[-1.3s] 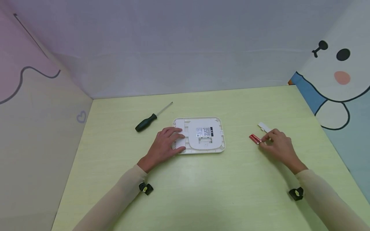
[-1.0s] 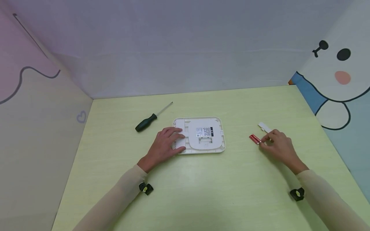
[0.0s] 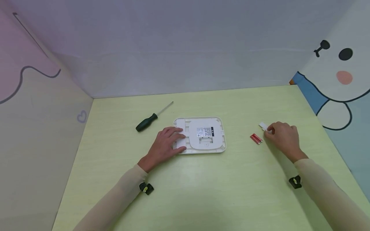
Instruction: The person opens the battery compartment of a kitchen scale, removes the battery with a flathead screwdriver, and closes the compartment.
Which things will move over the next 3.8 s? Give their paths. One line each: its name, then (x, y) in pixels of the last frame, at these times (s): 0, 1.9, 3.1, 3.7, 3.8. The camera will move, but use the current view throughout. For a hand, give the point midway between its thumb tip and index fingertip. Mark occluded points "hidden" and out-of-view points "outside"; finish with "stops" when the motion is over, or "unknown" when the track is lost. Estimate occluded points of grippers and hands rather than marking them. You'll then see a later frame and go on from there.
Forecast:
white battery cover: (264, 127) (262, 124) (257, 127) (235, 125) hidden
right hand: (267, 132) (269, 129) (260, 126) (240, 125) unknown

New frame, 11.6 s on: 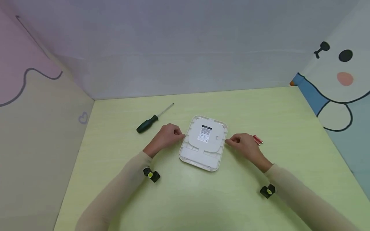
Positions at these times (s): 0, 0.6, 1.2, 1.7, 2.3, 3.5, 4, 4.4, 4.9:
white battery cover: (215, 136) (213, 135) (212, 133) (211, 132) (211, 132) (207, 129) (201, 128) (200, 128) hidden
left hand: (182, 138) (183, 141) (184, 144) stops
right hand: (227, 143) (223, 140) (222, 136) (220, 143) (222, 142) (216, 137) (211, 136) stops

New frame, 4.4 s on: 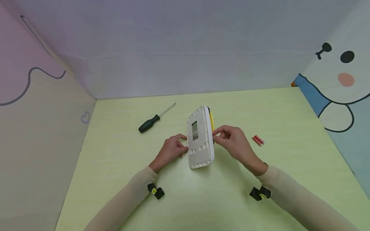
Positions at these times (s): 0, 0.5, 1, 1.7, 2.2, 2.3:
left hand: (188, 144) (187, 144) (186, 145) (198, 133) (199, 133) unknown

